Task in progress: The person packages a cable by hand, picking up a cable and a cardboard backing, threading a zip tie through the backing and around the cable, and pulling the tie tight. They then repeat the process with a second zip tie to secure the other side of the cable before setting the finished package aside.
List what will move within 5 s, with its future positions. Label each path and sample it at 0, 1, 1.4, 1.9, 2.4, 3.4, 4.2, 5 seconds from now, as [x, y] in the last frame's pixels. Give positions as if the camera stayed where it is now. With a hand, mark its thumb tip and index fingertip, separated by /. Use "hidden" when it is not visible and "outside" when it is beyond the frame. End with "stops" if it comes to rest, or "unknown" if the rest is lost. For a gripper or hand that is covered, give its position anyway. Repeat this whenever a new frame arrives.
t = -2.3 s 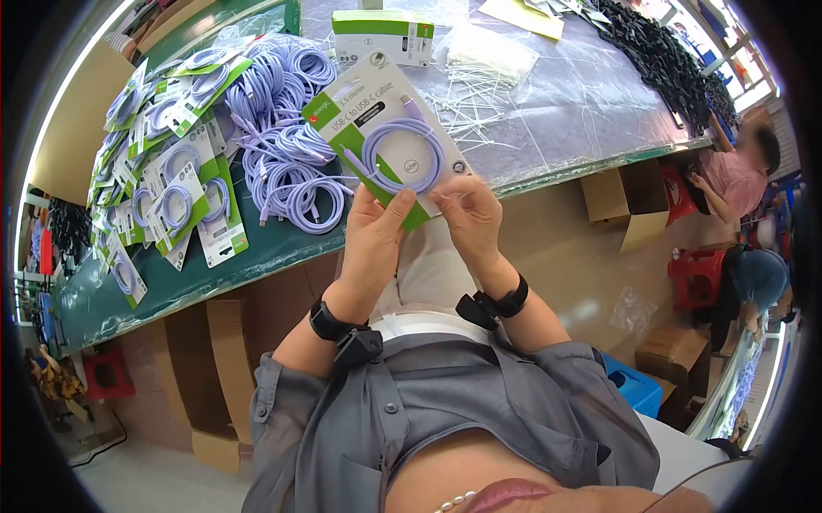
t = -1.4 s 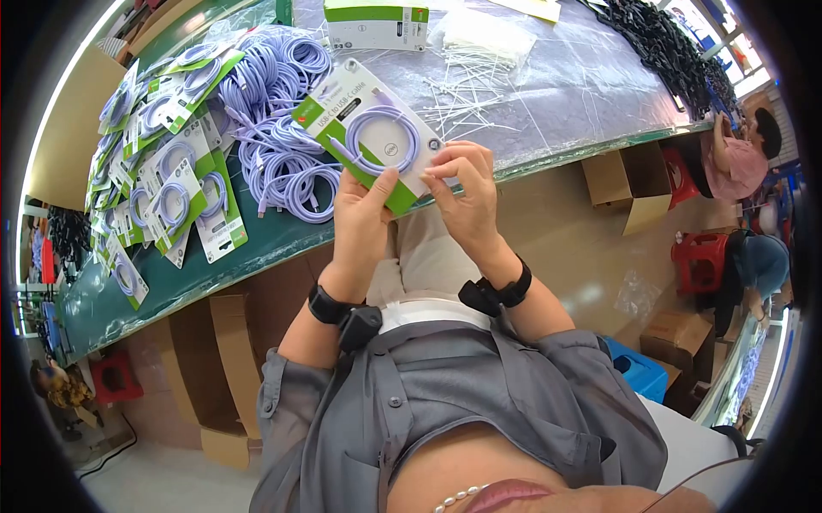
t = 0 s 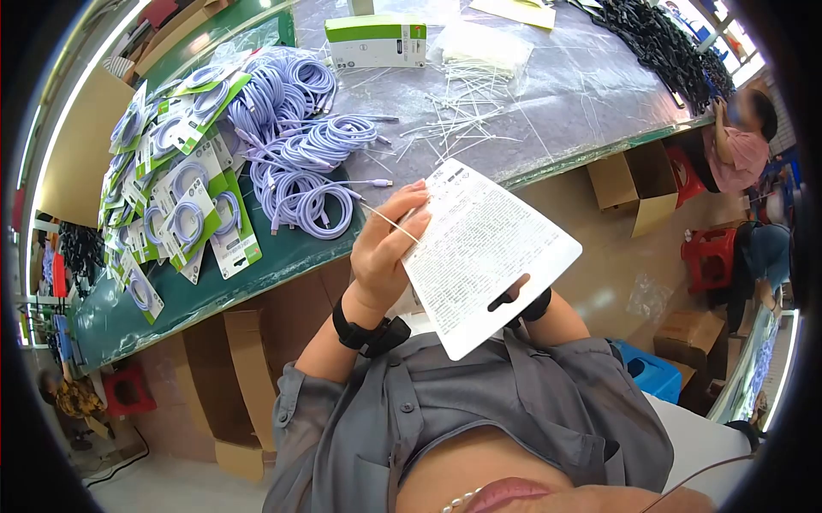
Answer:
green and white cardboard backing: [488, 254] [496, 289] [494, 286] [370, 140] [392, 157] [394, 155] [376, 150] [401, 174]
coiled purple cable: hidden hidden hidden [397, 172] [413, 188] [412, 184] [401, 178] [420, 192]
white zip tie: hidden hidden hidden [417, 258] [447, 188] [423, 201] hidden [424, 218]
left hand: [437, 232]/[427, 214] [445, 258]/[436, 239] [445, 258]/[429, 232] [404, 206]/[388, 193] [410, 218]/[394, 198] [408, 213]/[390, 191] [406, 216]/[393, 189] [424, 221]/[418, 202]
right hand: [468, 249]/[449, 198] [471, 230]/[456, 213] [469, 234]/[456, 223] [421, 251]/[420, 247] [457, 184]/[467, 176] [438, 213]/[436, 203] [432, 216]/[423, 204] [439, 220]/[433, 215]

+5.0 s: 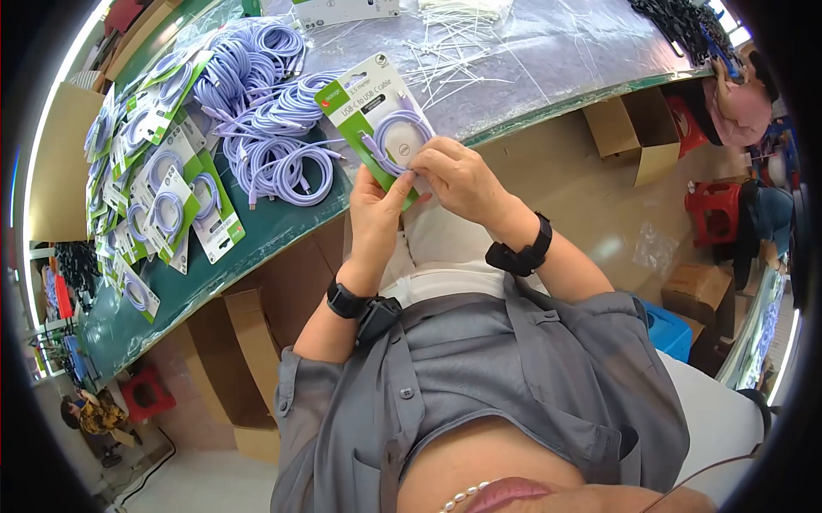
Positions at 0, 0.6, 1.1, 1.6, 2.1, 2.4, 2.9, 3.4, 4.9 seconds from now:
green and white cardboard backing: [379, 126] [369, 119] [359, 122] [360, 122] [355, 118] [358, 120] [357, 118] [357, 118] [432, 159]
coiled purple cable: [402, 142] [394, 143] [385, 142] [380, 142] [388, 148] [392, 151] [391, 149] [392, 150] hidden
white zip tie: [410, 171] [415, 163] [412, 163] [417, 173] [415, 170] [415, 172] [415, 171] [415, 172] [397, 118]
left hand: [409, 174]/[402, 154] [402, 173]/[387, 153] [394, 174]/[375, 150] [390, 174]/[372, 146] [396, 182]/[372, 157] [401, 184]/[378, 161] [399, 183]/[375, 159] [399, 185]/[378, 160] [407, 200]/[392, 179]
right hand: [427, 171]/[419, 166] [433, 176]/[434, 166] [431, 182]/[429, 175] [428, 184]/[435, 177] [431, 184]/[435, 180] [430, 184]/[436, 181] [429, 186]/[436, 183] [430, 187]/[439, 185] [433, 196]/[430, 182]

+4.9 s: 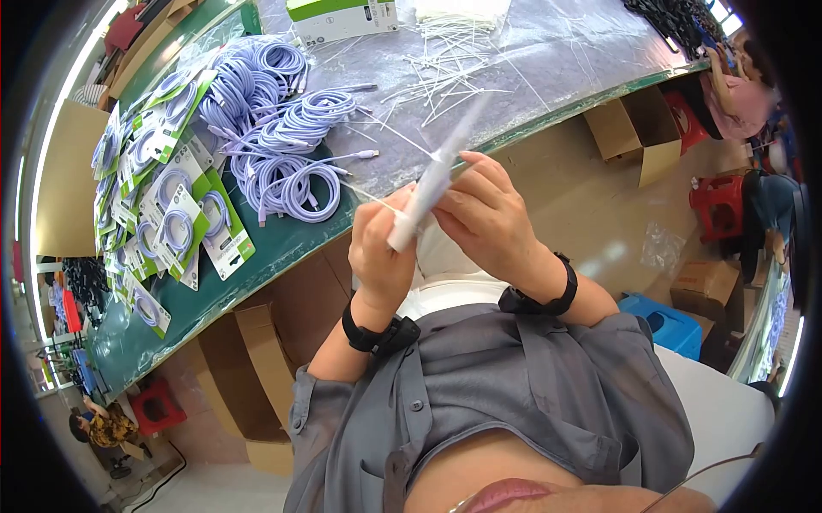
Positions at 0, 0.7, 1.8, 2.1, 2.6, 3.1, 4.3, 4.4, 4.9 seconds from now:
green and white cardboard backing: [437, 173] [520, 246] [360, 136] [363, 135] [369, 131] [370, 135] [367, 135] [369, 134] [386, 140]
coiled purple cable: hidden hidden [391, 169] [393, 168] [402, 170] [407, 174] [404, 173] [404, 172] [412, 178]
white zip tie: [401, 135] [443, 143] [415, 211] [417, 229] [426, 199] [425, 200] [423, 200] [423, 200] [418, 209]
left hand: [414, 214]/[398, 195] [438, 240]/[429, 223] [395, 209]/[374, 180] [398, 210]/[377, 178] [407, 212]/[385, 181] [408, 216]/[382, 184] [406, 216]/[384, 185] [406, 215]/[383, 185] [410, 217]/[387, 191]
right hand: [439, 210]/[435, 196] [443, 223]/[445, 198] [442, 212]/[442, 203] [434, 231]/[441, 222] [443, 208]/[453, 206] [443, 210]/[444, 207] [442, 212]/[444, 206] stops

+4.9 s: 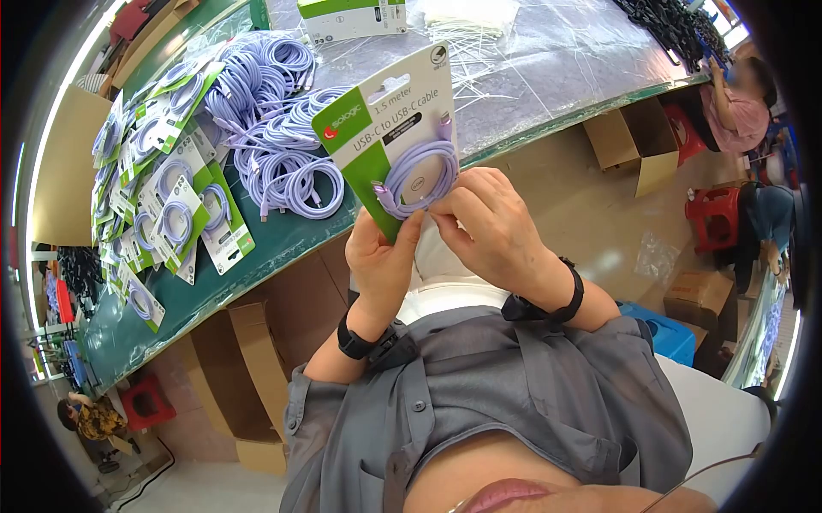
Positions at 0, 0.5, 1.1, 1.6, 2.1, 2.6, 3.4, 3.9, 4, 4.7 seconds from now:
green and white cardboard backing: [396, 139] [402, 140] [384, 135] [377, 141] [382, 147] [382, 143] [395, 147] [391, 141] [390, 139] [404, 145]
coiled purple cable: [420, 177] [423, 176] [414, 173] [400, 166] [400, 165] [408, 176] [418, 178] [419, 175] [420, 176] [428, 180]
white zip tie: [426, 208] [429, 202] [428, 195] [432, 195] [428, 200] [434, 214] [441, 219] [438, 207] stops
left hand: [417, 216]/[395, 189] [419, 215]/[398, 193] [414, 214]/[395, 184] [405, 204]/[387, 176] [403, 203]/[387, 173] [410, 213]/[390, 180] [417, 214]/[404, 184] [419, 213]/[400, 183] [420, 214]/[400, 185] [424, 217]/[410, 195]
right hand: [444, 215]/[448, 209] [453, 217]/[446, 203] [459, 208]/[453, 196] [467, 213]/[456, 192] [464, 223]/[452, 202] [461, 226]/[459, 223] [466, 232]/[470, 232] [457, 221]/[456, 212] stops

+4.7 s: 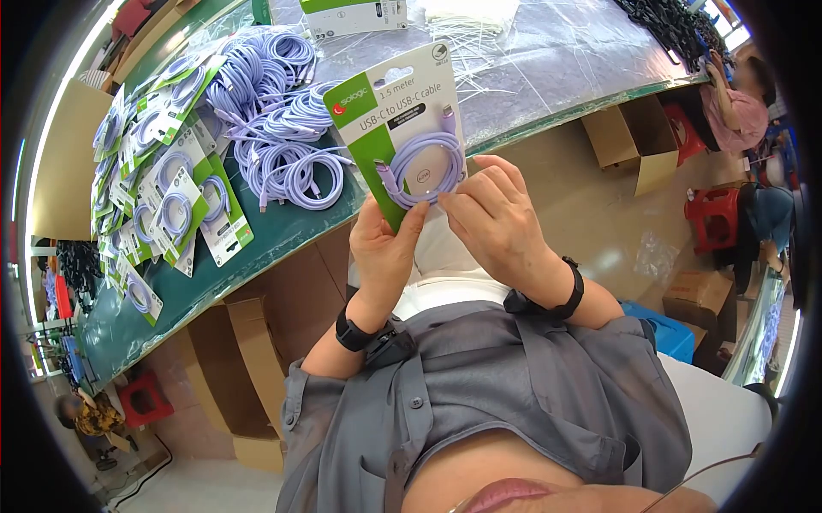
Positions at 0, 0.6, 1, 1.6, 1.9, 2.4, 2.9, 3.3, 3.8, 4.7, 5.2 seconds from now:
green and white cardboard backing: [403, 133] [413, 140] [401, 150] [404, 148] [407, 151] [430, 164] [435, 178] [436, 188] [431, 182] [241, 93] [315, 126]
coiled purple cable: [426, 168] [430, 171] [411, 167] [414, 166] [418, 170] [434, 190] [431, 208] [432, 214] [427, 208] [241, 98] [305, 150]
white zip tie: [435, 195] [432, 207] [430, 214] [429, 203] [433, 205] [434, 224] [427, 238] [427, 244] [430, 238] hidden hidden
left hand: [423, 205]/[409, 183] [424, 210]/[412, 190] [410, 207]/[400, 173] [414, 204]/[404, 173] [413, 205]/[408, 178] [410, 201]/[412, 180] [401, 205]/[404, 203] [405, 203]/[410, 203] [402, 194]/[411, 194] [233, 112]/[241, 98] [280, 131]/[314, 120]
right hand: [460, 212]/[458, 203] [455, 205]/[451, 195] [467, 169]/[465, 149] [439, 198]/[441, 166] [444, 203]/[435, 172] [440, 221]/[433, 199] [433, 228]/[423, 211] [436, 206]/[424, 186] [419, 190]/[408, 173] [406, 130]/[400, 125] [332, 118]/[329, 108]

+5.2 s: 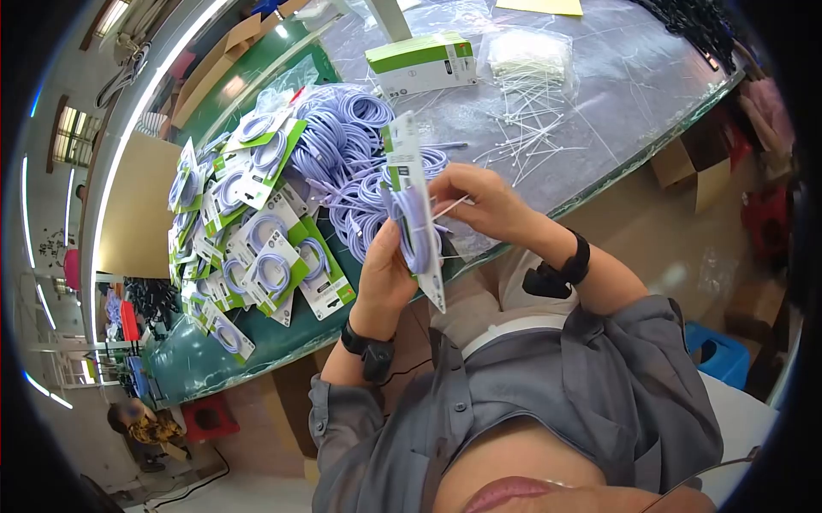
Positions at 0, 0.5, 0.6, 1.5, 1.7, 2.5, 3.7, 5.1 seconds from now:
green and white cardboard backing: [416, 205] [447, 233] [444, 237] [225, 160] stops
coiled purple cable: [410, 228] [442, 257] [442, 258] [223, 151] stops
coiled purple cable: hidden hidden hidden [428, 154] [435, 131] [475, 206] [491, 245] [464, 197]
left hand: [392, 220]/[420, 206] [410, 239]/[438, 233] [411, 245]/[439, 239] [357, 197]/[371, 191] [401, 209]/[417, 200] [446, 213]/[475, 210] [481, 224]/[489, 239] [434, 194]/[450, 201]
right hand: [438, 206]/[434, 196] [435, 221]/[427, 215] [433, 220]/[424, 216] [437, 175]/[436, 165] [453, 170]/[448, 160] [529, 212]/[513, 211] [504, 221]/[515, 247] [533, 268]/[543, 214]

